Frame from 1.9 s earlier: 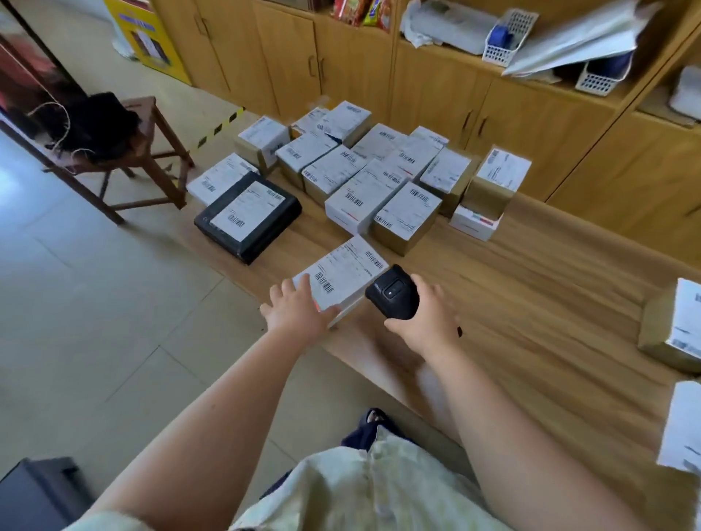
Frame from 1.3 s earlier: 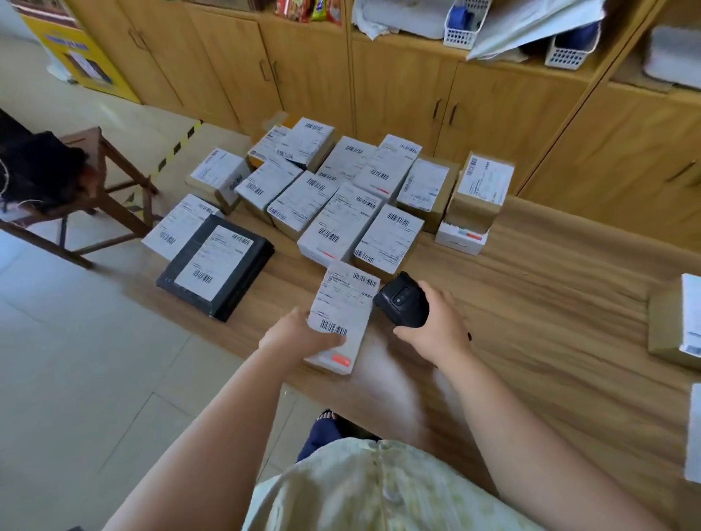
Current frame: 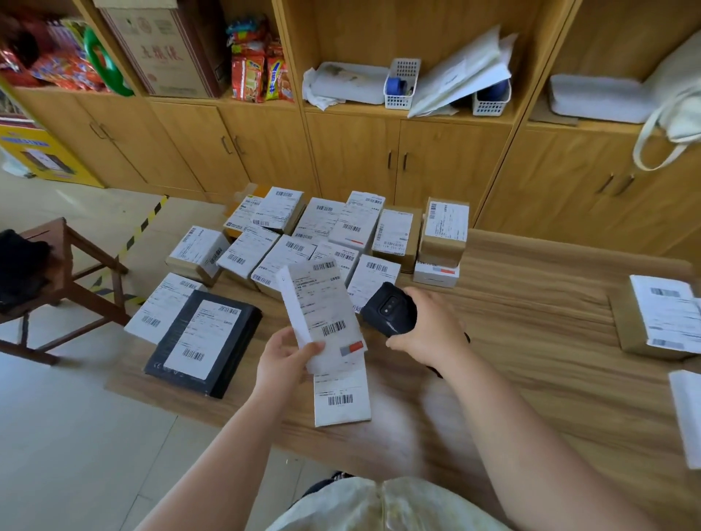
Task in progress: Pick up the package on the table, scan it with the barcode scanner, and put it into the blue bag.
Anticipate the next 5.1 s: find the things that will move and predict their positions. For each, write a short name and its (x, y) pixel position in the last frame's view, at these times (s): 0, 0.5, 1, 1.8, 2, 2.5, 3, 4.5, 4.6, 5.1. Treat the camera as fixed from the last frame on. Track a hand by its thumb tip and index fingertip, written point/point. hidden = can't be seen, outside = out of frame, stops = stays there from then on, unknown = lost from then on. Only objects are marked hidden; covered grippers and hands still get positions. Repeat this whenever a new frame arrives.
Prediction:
black barcode scanner: (389, 310) (458, 356) outside hidden hidden hidden hidden hidden hidden hidden
white box with red mark: (321, 313) (398, 307) outside hidden hidden hidden hidden hidden hidden hidden
left hand: (321, 343)/(303, 330) (384, 334)/(386, 324) outside unknown
right hand: (387, 340)/(397, 293) (433, 381)/(482, 342) outside unknown

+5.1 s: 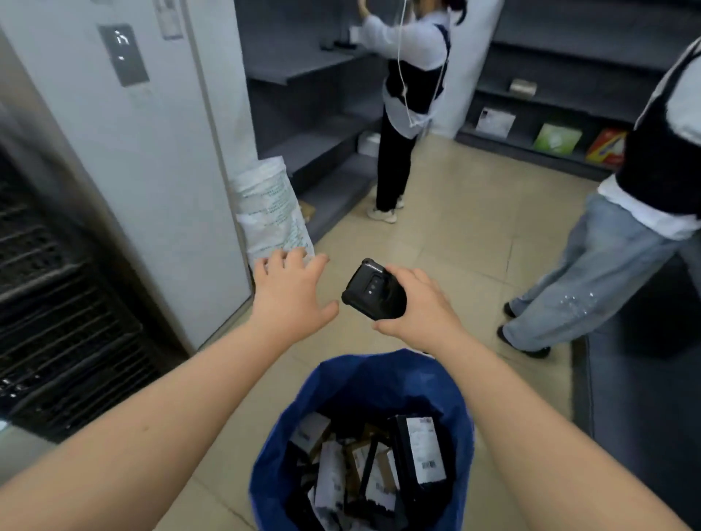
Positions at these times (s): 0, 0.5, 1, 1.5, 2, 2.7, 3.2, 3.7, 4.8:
black barcode scanner: (373, 291) (278, 201) outside hidden hidden hidden hidden hidden hidden
left hand: (337, 301)/(324, 258) (196, 198)/(120, 112) unknown
right hand: (375, 325)/(383, 268) (303, 252)/(271, 164) unknown

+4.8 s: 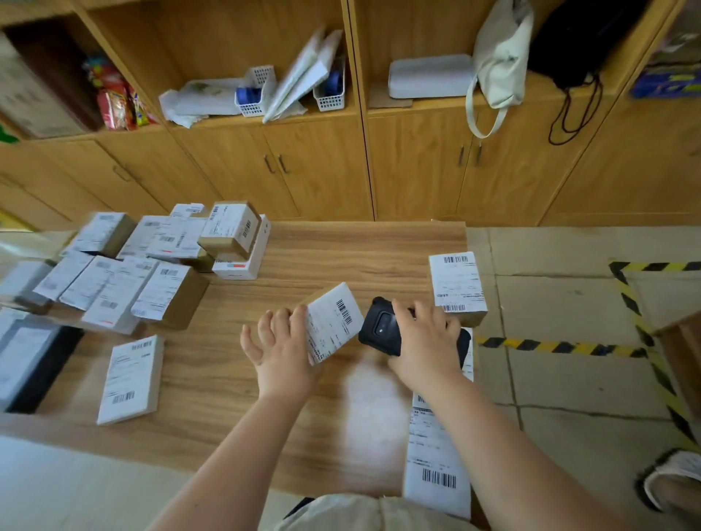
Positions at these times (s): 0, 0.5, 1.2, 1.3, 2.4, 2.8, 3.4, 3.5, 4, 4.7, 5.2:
black barcode scanner: (383, 326) (386, 340) (368, 363) (372, 396) hidden hidden hidden hidden hidden hidden hidden
small cardboard box with white label: (332, 321) (331, 328) (319, 308) (337, 321) hidden hidden hidden hidden outside hidden hidden
left hand: (320, 369)/(300, 313) (335, 366)/(295, 310) (310, 345)/(286, 290) (320, 360)/(302, 299) unknown
right hand: (391, 351)/(396, 293) (398, 365)/(399, 309) (354, 388)/(396, 346) (354, 419)/(408, 382) unknown

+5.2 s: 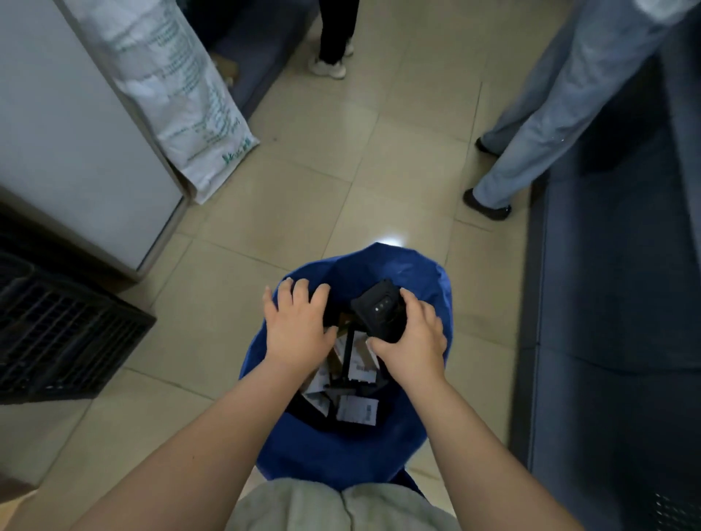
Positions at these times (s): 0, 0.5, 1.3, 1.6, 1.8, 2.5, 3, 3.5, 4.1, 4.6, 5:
black barcode scanner: (380, 310) (345, 286) outside outside hidden hidden hidden hidden hidden hidden hidden
left hand: (334, 324)/(322, 283) (292, 313)/(260, 276) outside outside unknown
right hand: (369, 334)/(403, 287) (343, 320)/(359, 259) outside outside unknown

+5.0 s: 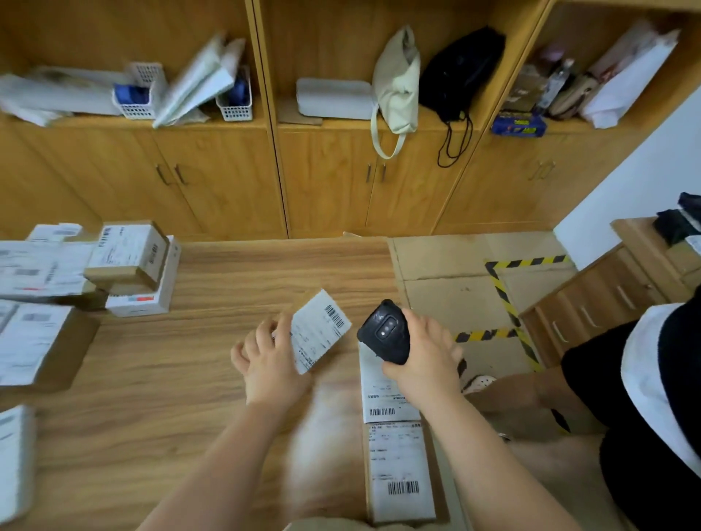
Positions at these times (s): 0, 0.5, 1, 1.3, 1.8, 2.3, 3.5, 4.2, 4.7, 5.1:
black barcode scanner: (384, 332) (380, 373) (370, 396) (361, 398) outside outside hidden hidden hidden hidden
small cardboard box with white label: (317, 330) (305, 356) (284, 371) (294, 388) (376, 498) outside hidden hidden outside hidden
left hand: (305, 377)/(285, 318) (290, 420)/(278, 355) (265, 431)/(255, 366) (262, 434)/(255, 364) outside/(356, 451) outside unknown
right hand: (388, 358)/(403, 304) (395, 401)/(395, 341) (385, 420)/(383, 371) (349, 438)/(378, 382) outside unknown

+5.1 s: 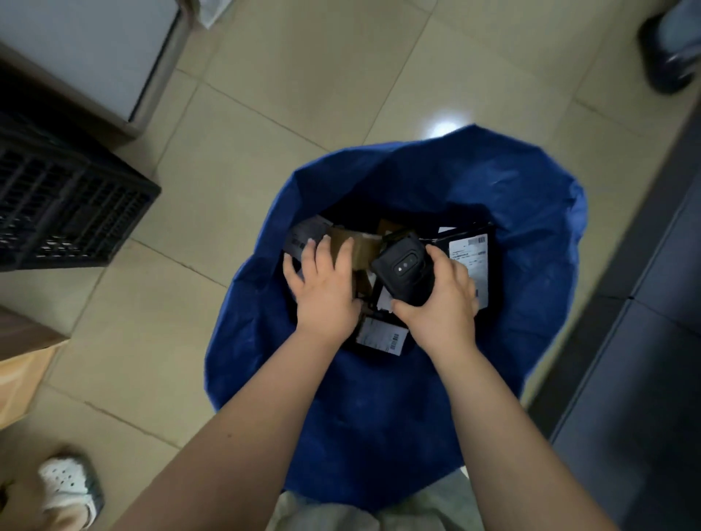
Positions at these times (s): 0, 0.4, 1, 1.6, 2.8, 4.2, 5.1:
black barcode scanner: (404, 268) (421, 288) (168, 530) hidden outside outside outside
left hand: (357, 293)/(343, 235) (327, 306)/(305, 203) outside unknown
right hand: (394, 300)/(429, 246) (410, 342)/(468, 236) unknown

